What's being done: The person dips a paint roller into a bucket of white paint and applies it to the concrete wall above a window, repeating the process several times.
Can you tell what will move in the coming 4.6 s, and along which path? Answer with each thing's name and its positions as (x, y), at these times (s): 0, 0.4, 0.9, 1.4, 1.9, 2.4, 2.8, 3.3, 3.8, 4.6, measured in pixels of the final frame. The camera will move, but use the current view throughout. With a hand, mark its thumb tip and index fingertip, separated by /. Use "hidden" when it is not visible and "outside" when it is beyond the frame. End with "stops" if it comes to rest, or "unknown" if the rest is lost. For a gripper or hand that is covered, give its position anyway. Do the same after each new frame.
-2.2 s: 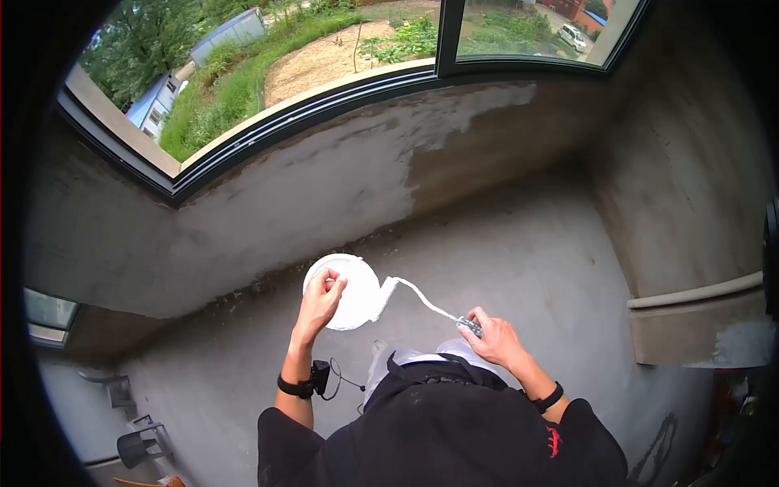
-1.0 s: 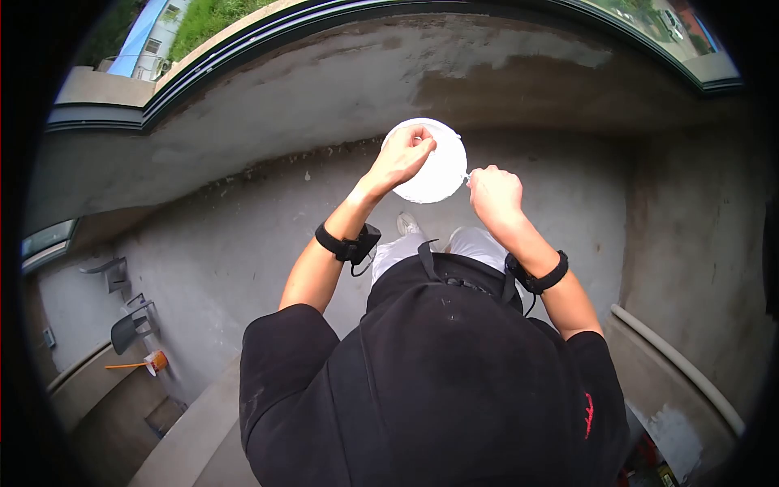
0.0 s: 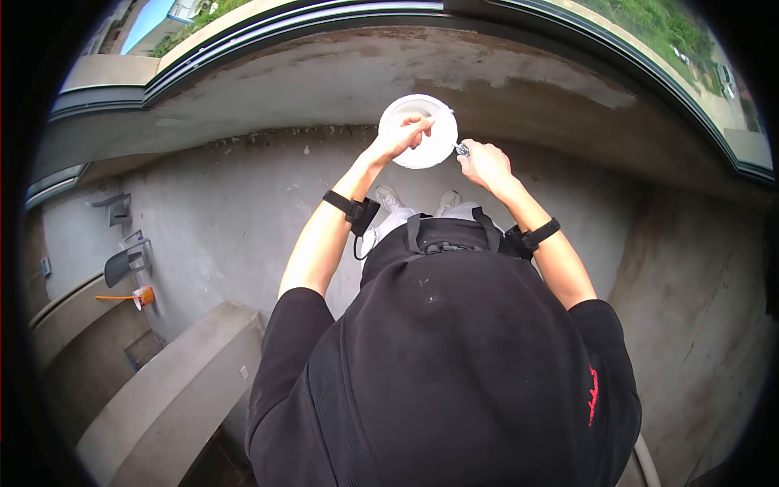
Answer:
white paint bucket: (419, 131) (419, 136) (429, 140) (436, 144) (435, 145) (432, 145) (431, 143) (428, 143) (425, 144) (407, 146)
small paint roller: (458, 147) (459, 149) (467, 156) (475, 157) (478, 155) (489, 157) (489, 153) (489, 153) (492, 151) (508, 131)
left hand: (433, 122)/(430, 134) (436, 127)/(433, 138) (441, 130)/(438, 139) (439, 129)/(438, 140) (437, 128)/(437, 138) (429, 121)/(431, 133) (425, 121)/(427, 131) (422, 121)/(423, 131) (417, 121)/(419, 132) (392, 127)/(397, 134)
right hand: (464, 156)/(466, 145) (465, 156)/(471, 151) (476, 163)/(480, 164) (484, 165)/(487, 159) (497, 174)/(501, 167) (518, 194)/(523, 180) (518, 190)/(522, 176) (520, 191)/(525, 176) (519, 189)/(524, 175) (526, 166)/(536, 162)

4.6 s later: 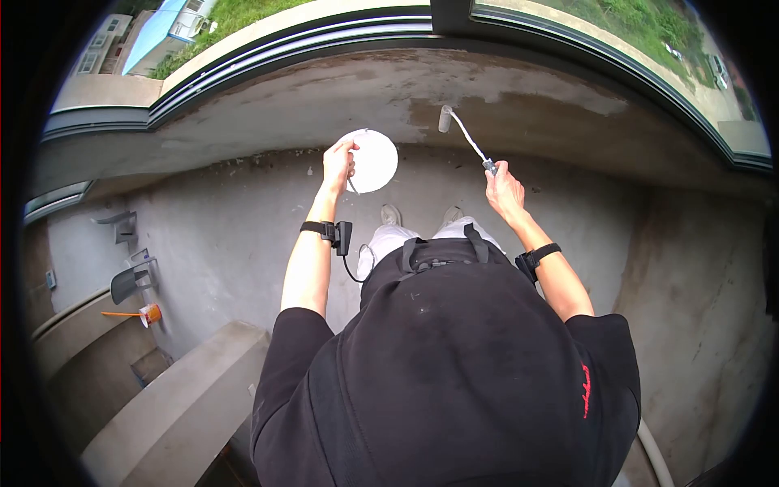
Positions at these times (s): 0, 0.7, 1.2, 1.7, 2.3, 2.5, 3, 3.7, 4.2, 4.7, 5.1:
white paint bucket: (366, 161) (359, 163) (358, 164) (356, 174) (357, 176) (357, 176) (359, 170) (360, 167) stops
small paint roller: (469, 138) (454, 122) (457, 129) (437, 137) (479, 142) (484, 142) (422, 135) (482, 139) (451, 136) (486, 137) (433, 129)
left hand: (351, 143)/(356, 149) (348, 154)/(352, 159) (350, 158)/(354, 164) (348, 166)/(352, 172) (346, 170)/(350, 175) (346, 169)/(350, 175) (346, 163)/(350, 170) (345, 159)/(350, 165) stops
right hand: (489, 172)/(499, 167) (465, 143)/(469, 151) (456, 148)/(453, 155) (435, 152)/(435, 160) (470, 156)/(469, 165) (478, 156)/(477, 167) (424, 154)/(427, 166) (481, 157)/(482, 169) (455, 154)/(458, 166) (485, 155)/(484, 167) (442, 149)/(444, 160)

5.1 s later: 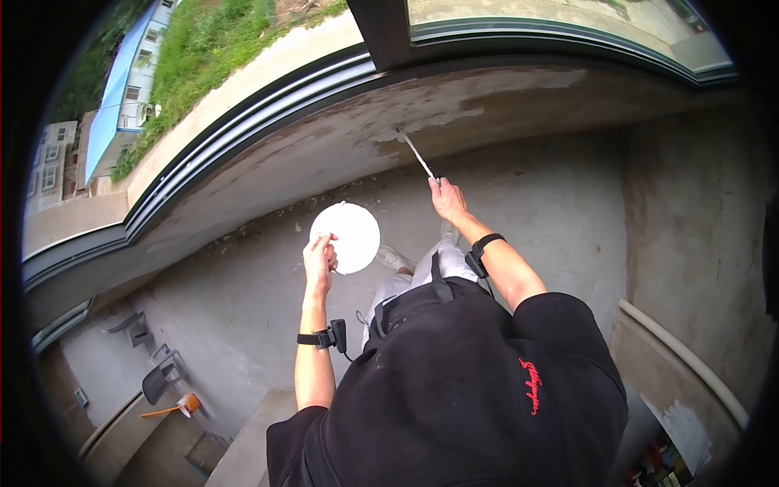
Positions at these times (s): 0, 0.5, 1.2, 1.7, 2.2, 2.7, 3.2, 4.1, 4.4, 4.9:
white paint bucket: (346, 237) (345, 236) (344, 234) (338, 236) (342, 234) (347, 231) (346, 229) (346, 230) (349, 227) (359, 223)
small paint roller: (417, 156) (493, 140) (373, 162) (410, 147) (503, 134) (439, 149) (474, 137) (438, 133) (500, 125) (551, 120)
right hand: (433, 178)/(441, 187) (494, 163)/(496, 173) (388, 177)/(401, 184) (427, 165)/(438, 172) (507, 155)/(512, 166) (446, 172)/(454, 182) (482, 161)/(488, 172) (462, 151)/(474, 159) (516, 151)/(523, 161) (544, 142)/(531, 151)

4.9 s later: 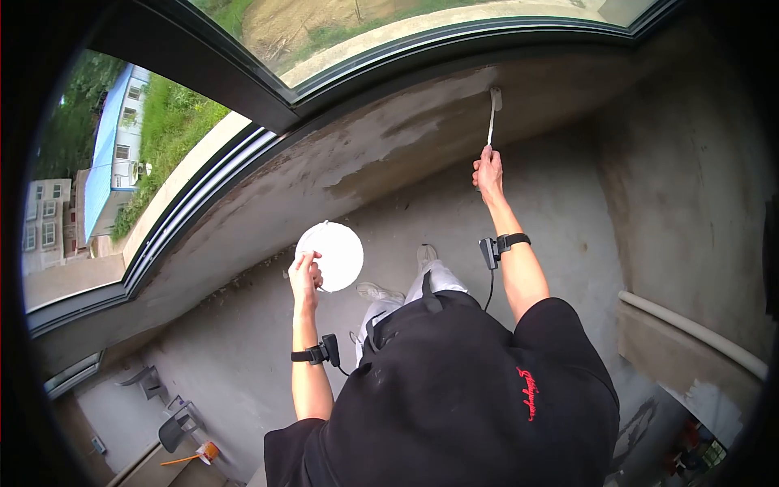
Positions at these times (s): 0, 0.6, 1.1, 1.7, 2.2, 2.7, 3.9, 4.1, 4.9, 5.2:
white paint bucket: (330, 256) (334, 257) (345, 253) (342, 253) (341, 254) (315, 259) (321, 250) (327, 243) (340, 232) (344, 234)
small paint roller: (492, 124) (428, 154) (476, 138) (428, 163) (465, 155) (530, 127) (532, 128) (511, 134) (532, 122) (522, 125)
left hand: (310, 252)/(317, 258) (314, 252)/(321, 258) (322, 246)/(329, 253) (319, 246)/(325, 254) (331, 246)/(336, 254) (314, 250)/(321, 259) (318, 236)/(326, 242) (321, 234)/(330, 242) (326, 227)/(331, 237) (327, 228)/(332, 238)
right hand: (489, 147)/(480, 158) (426, 179)/(423, 193) (472, 159)/(464, 173) (432, 190)/(428, 207) (466, 178)/(456, 195) (525, 143)/(513, 157) (527, 137)/(520, 153) (505, 149)/(499, 167) (524, 140)/(514, 155) (514, 143)/(503, 158)

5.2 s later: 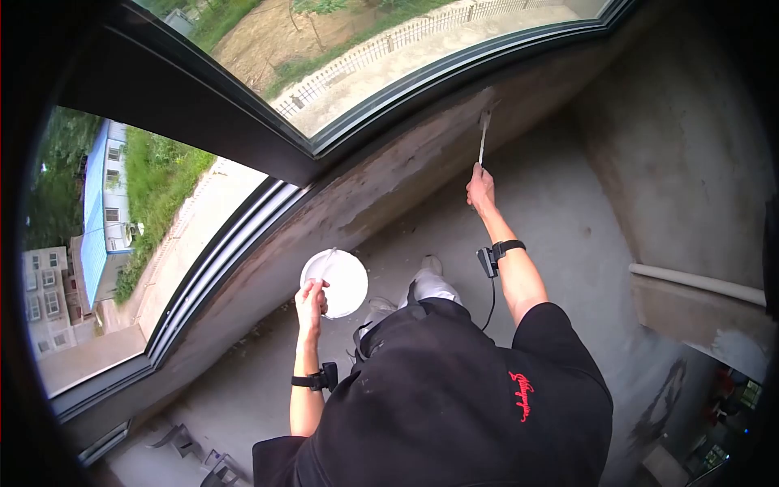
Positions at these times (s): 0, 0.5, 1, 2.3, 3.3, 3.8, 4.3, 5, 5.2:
white paint bucket: (335, 282) (347, 280) (354, 279) (342, 284) (330, 281) (332, 283) (334, 279) (333, 282) (330, 286)
small paint roller: (482, 144) (438, 191) (482, 142) (462, 158) (376, 204) (378, 205) (420, 167) (362, 216) (358, 222)
left hand: (319, 280)/(325, 288) (327, 277)/(332, 285) (334, 275)/(339, 284) (322, 283)/(330, 289) (315, 286)/(322, 291) (317, 286)/(323, 292) (318, 286)/(324, 292) (315, 289)/(321, 295) (314, 291)/(320, 296)
right hand: (477, 163)/(471, 180) (445, 215)/(446, 226) (479, 172)/(473, 182) (460, 177)/(451, 196) (376, 226)/(376, 240) (376, 222)/(376, 234) (414, 180)/(408, 192) (361, 235)/(360, 244) (358, 241)/(358, 250)

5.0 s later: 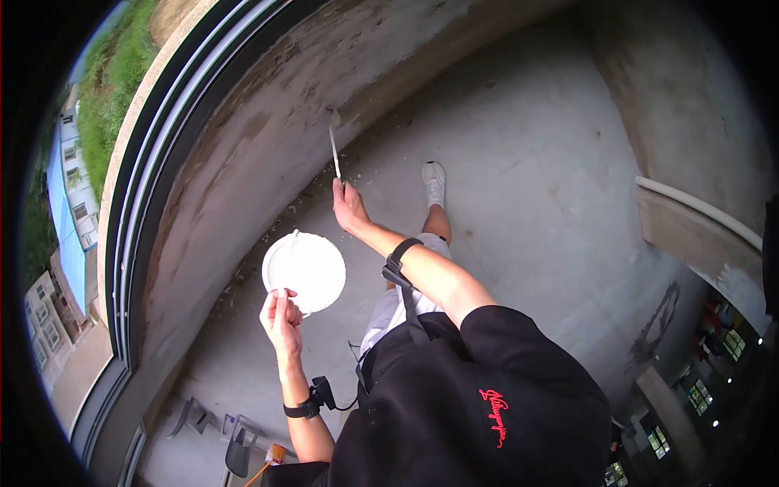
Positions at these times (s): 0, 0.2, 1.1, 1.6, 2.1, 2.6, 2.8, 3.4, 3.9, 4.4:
white paint bucket: (304, 273) (302, 278) (312, 245) (337, 211) (303, 245) (264, 286) (257, 293) (274, 292) (269, 307) (254, 291)
small paint roller: (335, 151) (329, 161) (479, 60) (407, 109) (387, 224) (327, 284) (312, 276) (310, 287) (295, 301) (283, 243)
left hand: (280, 292)/(291, 297) (278, 293)/(290, 297) (277, 264)/(290, 272) (294, 225)/(307, 234) (288, 235)/(292, 240) (261, 273)/(265, 274) (254, 278)/(259, 273) (245, 278)/(249, 267) (243, 283)/(245, 273) (243, 281)/(249, 273)
right hand: (337, 180)/(337, 191) (333, 190)/(335, 200) (474, 76)/(463, 91) (413, 137)/(408, 154) (431, 255)/(446, 245) (360, 292)/(368, 279) (331, 282)/(331, 268) (314, 291)/(323, 282) (303, 302)/(323, 290) (292, 245)/(297, 224)

